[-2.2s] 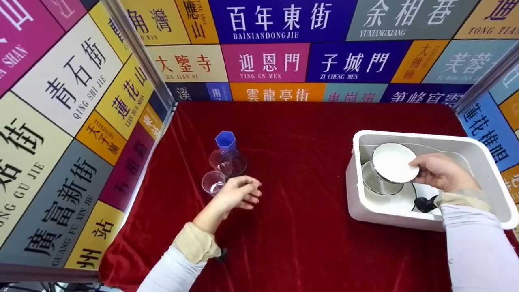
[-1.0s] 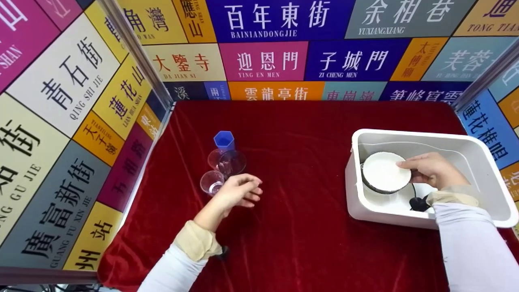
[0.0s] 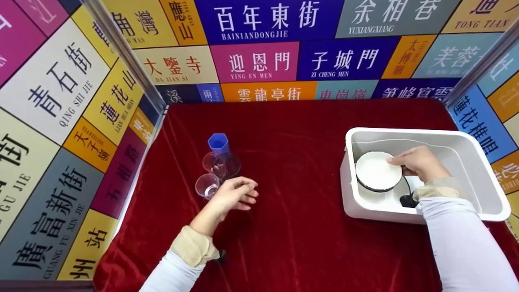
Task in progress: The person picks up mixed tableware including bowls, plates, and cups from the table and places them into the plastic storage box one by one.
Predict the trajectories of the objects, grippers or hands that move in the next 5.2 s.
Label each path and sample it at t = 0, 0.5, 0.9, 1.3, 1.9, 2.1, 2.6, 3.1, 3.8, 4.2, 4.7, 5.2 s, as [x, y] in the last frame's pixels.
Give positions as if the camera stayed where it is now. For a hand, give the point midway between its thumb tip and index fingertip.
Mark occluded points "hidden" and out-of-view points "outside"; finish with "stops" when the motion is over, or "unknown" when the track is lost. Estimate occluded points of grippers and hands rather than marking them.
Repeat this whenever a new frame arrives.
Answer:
left hand: [261, 182] [261, 182] [261, 182] [261, 182] [261, 182] [260, 183] [256, 181] [246, 177] [236, 163] [235, 161] stops
right hand: [389, 159] [390, 160] [389, 161] [391, 163] [392, 164] [392, 162] [392, 155] [388, 146] [387, 142] [384, 144] [382, 146] [380, 149]

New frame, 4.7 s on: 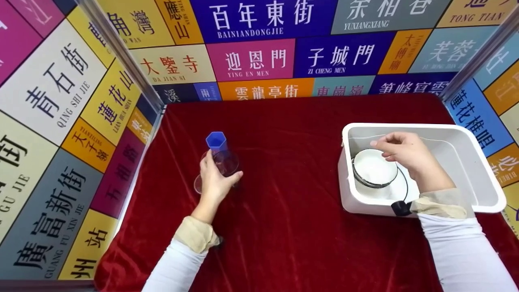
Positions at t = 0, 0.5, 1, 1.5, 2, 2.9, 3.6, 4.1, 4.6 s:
tall smoky gray glass: [226, 165] [226, 165] [226, 164] [226, 164] [227, 165] [250, 169] [268, 172] [280, 174] [291, 177]
left hand: [231, 157] [230, 159] [232, 160] [233, 160] [234, 161] [256, 163] [276, 167] [287, 169] [298, 171]
right hand: [378, 141] [376, 144] [377, 145] [378, 147] [379, 147] [372, 148] [358, 149] [341, 156] [326, 163]

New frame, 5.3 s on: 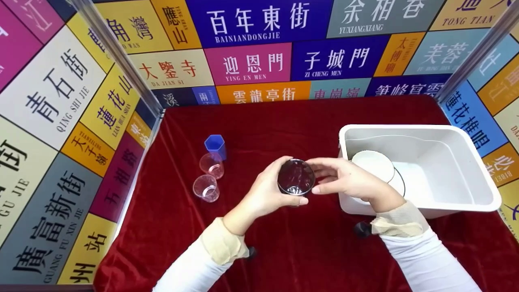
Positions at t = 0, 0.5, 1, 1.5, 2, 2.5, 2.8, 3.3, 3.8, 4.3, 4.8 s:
tall smoky gray glass: [296, 179] [298, 180] [301, 181] [303, 183] [306, 183] [310, 183] [314, 183] [321, 179] [335, 170] [350, 160] [364, 151]
left hand: [304, 175] [307, 176] [309, 176] [311, 178] [311, 177] [308, 176] [305, 176] [301, 177] [293, 177] [283, 177] [278, 181]
right hand: [312, 174] [311, 176] [308, 178] [308, 181] [312, 182] [314, 180] [318, 178] [326, 173] [342, 163] [358, 153] [375, 144]

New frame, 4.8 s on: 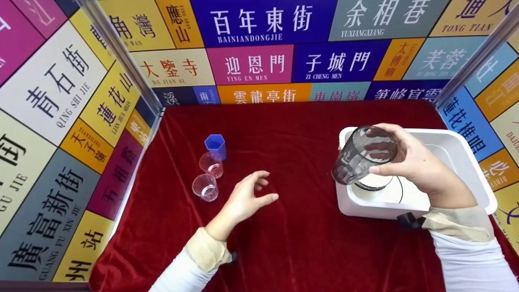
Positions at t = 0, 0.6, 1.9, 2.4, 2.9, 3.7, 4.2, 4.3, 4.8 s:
tall smoky gray glass: [365, 153] [392, 143] [423, 140] [424, 143] [423, 145] [422, 149] stops
left hand: [278, 181] [276, 181] [268, 176] [266, 175] [264, 174] [263, 173] stops
right hand: [375, 147] [403, 136] [434, 132] [434, 133] [435, 133] [435, 136] stops

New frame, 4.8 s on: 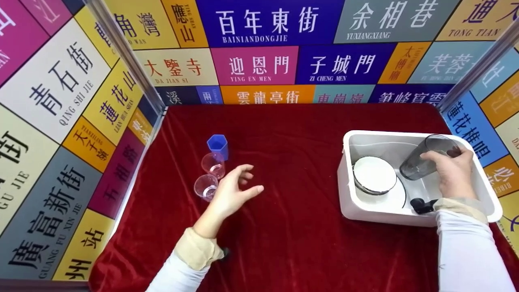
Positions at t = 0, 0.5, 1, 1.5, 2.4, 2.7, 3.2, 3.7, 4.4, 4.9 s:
tall smoky gray glass: [427, 156] [424, 160] [422, 165] stops
left hand: [264, 173] [265, 174] [265, 173] [266, 174] [260, 173] [252, 172] [239, 170] [231, 172] [220, 174] [217, 176]
right hand: [440, 144] [435, 151] [432, 157] [430, 160] [434, 155] [436, 150] [440, 143] [442, 142] [442, 136] [441, 135]

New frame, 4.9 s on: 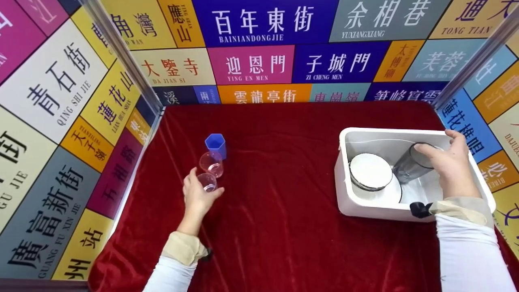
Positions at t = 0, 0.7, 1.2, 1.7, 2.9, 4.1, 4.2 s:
clear plastic cup: [207, 183] [206, 183] [208, 182] [208, 183] [212, 185] [225, 178] [228, 176]
left hand: [215, 174] [212, 177] [214, 179] [214, 181] [220, 182] [233, 175] [236, 173]
right hand: [435, 131] [433, 133] [433, 135] [436, 135] [424, 140] [415, 141] [414, 141]

